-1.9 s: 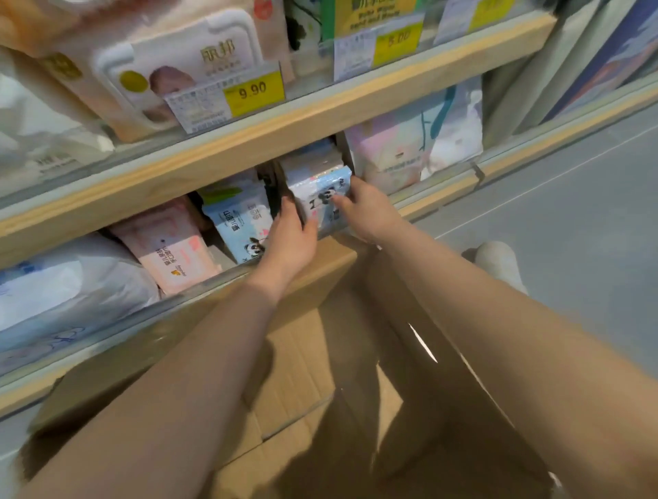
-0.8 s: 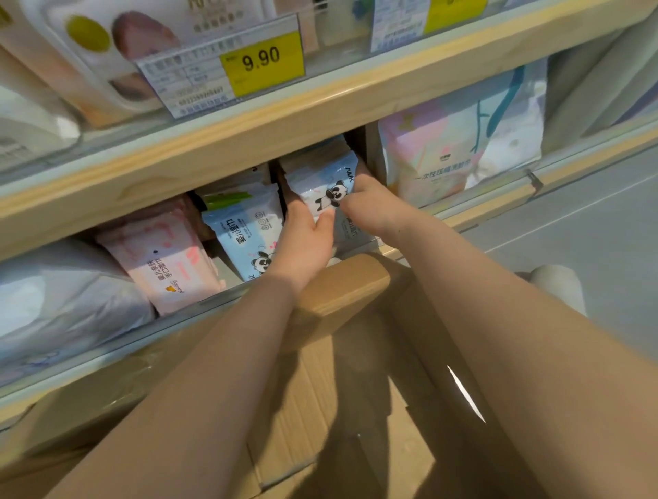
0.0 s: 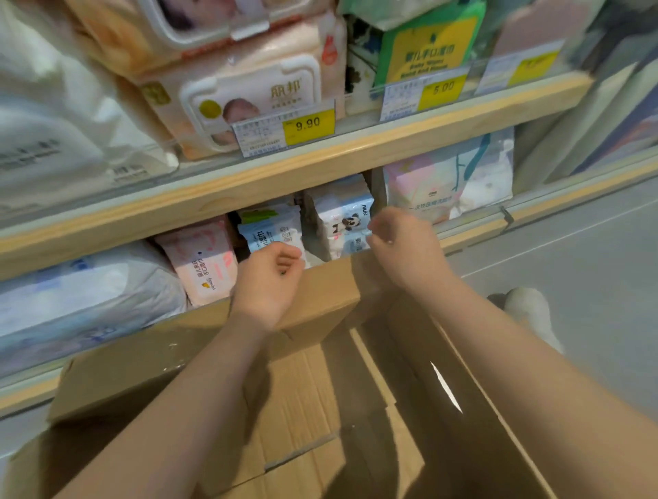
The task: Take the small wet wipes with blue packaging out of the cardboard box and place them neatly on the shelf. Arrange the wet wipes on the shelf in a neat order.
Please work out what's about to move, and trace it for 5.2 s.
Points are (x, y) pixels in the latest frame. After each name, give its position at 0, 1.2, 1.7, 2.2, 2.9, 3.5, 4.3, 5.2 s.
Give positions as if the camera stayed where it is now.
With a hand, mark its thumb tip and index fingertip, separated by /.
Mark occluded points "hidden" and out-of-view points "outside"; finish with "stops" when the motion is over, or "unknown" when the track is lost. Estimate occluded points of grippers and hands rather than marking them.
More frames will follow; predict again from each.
small blue panda wipes pack with green top: (273, 228) (272, 231) (264, 234) (264, 234) (274, 237) stops
peach baby wipes pack: (200, 21) (200, 21) (200, 21) (200, 21) (200, 21) (200, 21) outside outside
left hand: (297, 260)/(299, 251) (265, 243)/(260, 250) (208, 309)/(196, 290) (215, 302)/(195, 273) (282, 282)/(254, 237) (286, 271)/(280, 237) outside outside
right hand: (369, 229)/(367, 220) (288, 226)/(291, 237) (246, 263)/(250, 234) (221, 260)/(226, 259) (296, 251)/(296, 214) (348, 242)/(340, 221) outside outside

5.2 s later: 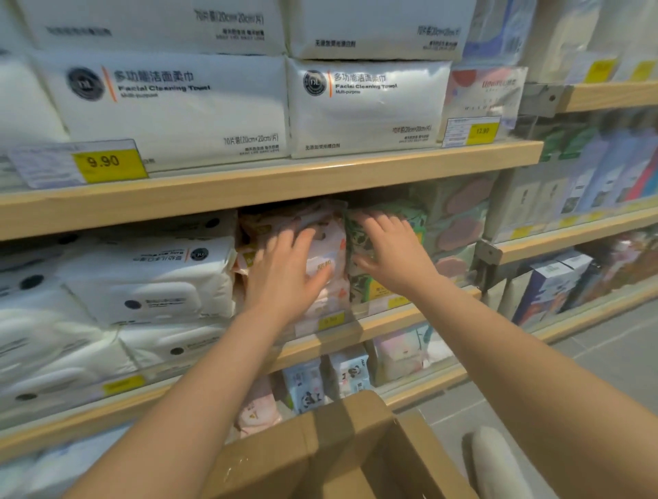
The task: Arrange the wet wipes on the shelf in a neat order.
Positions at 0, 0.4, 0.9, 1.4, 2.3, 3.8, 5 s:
white baby wipes pack: (154, 278) (186, 272) (183, 274) (181, 275) (182, 275) (160, 281) (160, 281)
white baby wipes pack: (31, 324) (31, 324) (31, 324) (31, 324) outside (28, 316) outside
left hand: (328, 264)/(311, 234) (211, 295)/(185, 267) (214, 274)/(204, 244) (211, 274)/(202, 249) (75, 333)/(39, 287) outside outside
right hand: (355, 254)/(357, 213) (266, 294)/(264, 243) (257, 275)/(253, 243) (258, 275)/(271, 260) (142, 310)/(125, 249) outside outside

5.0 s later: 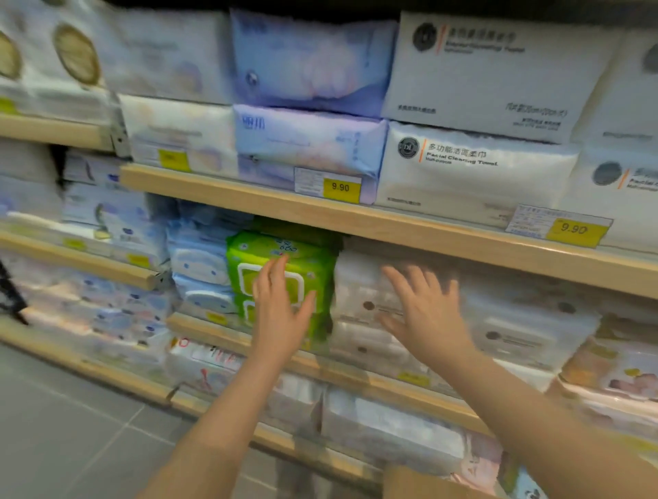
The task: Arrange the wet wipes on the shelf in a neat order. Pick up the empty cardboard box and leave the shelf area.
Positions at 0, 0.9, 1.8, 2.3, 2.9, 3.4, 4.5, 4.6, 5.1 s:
open cardboard box: (432, 488) (432, 488) (432, 488) (432, 488) (432, 488) outside outside outside outside
left hand: (312, 286)/(283, 251) (277, 279)/(251, 243) (326, 280)/(318, 248) (424, 350)/(408, 312) outside outside unknown
right hand: (377, 311)/(385, 264) (299, 291)/(293, 248) (364, 309)/(368, 261) (528, 385)/(523, 330) outside outside unknown

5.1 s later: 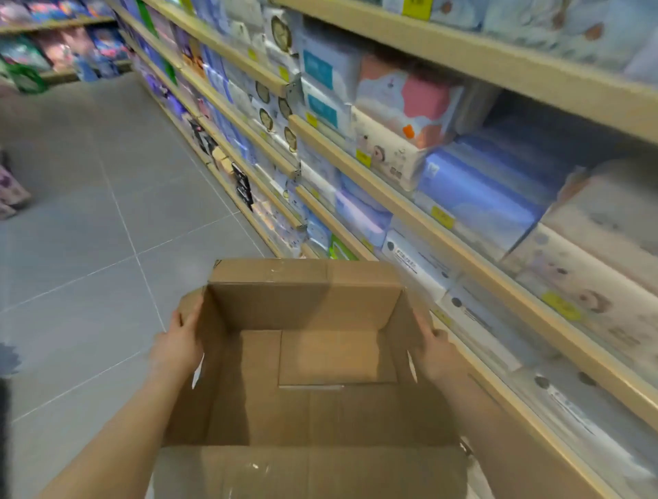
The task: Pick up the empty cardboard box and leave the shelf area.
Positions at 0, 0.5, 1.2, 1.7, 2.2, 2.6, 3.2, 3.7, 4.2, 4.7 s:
open cardboard box: (308, 381) (263, 312) (209, 229) (155, 166) (110, 106) (103, 86) (78, 66) (81, 50) (78, 35) (63, 23)
left hand: (188, 339)/(197, 296) (140, 321)/(124, 282) (101, 242)/(74, 207) (40, 159)/(24, 130) outside (10, 60)/outside outside (13, 28)/(5, 12) (18, 16)/(10, 2) (10, 4)/outside
right hand: (414, 346)/(415, 304) (336, 249)/(331, 220) (260, 171)/(253, 147) (203, 114)/(193, 90) (152, 56)/(146, 35) (139, 45)/(133, 26) (108, 29)/(105, 17) (109, 21)/(107, 11) (102, 10)/(101, 1) (87, 1)/outside

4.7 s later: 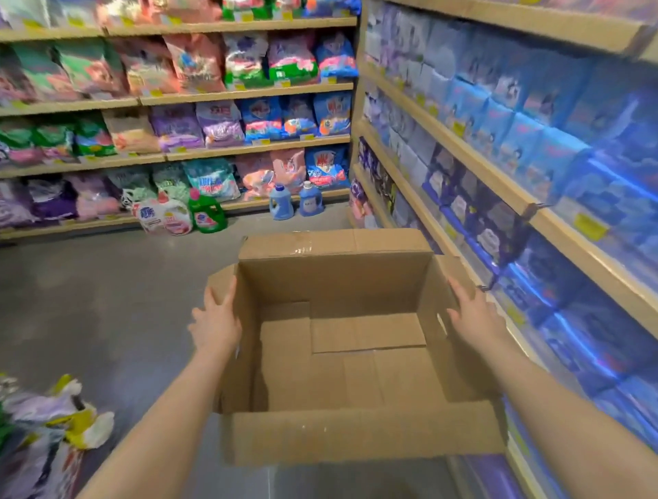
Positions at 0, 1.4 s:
open cardboard box: (347, 345) (302, 173)
left hand: (230, 315)/(232, 276) (261, 166)/(263, 150)
right hand: (450, 308)/(455, 273) (346, 172)/(351, 161)

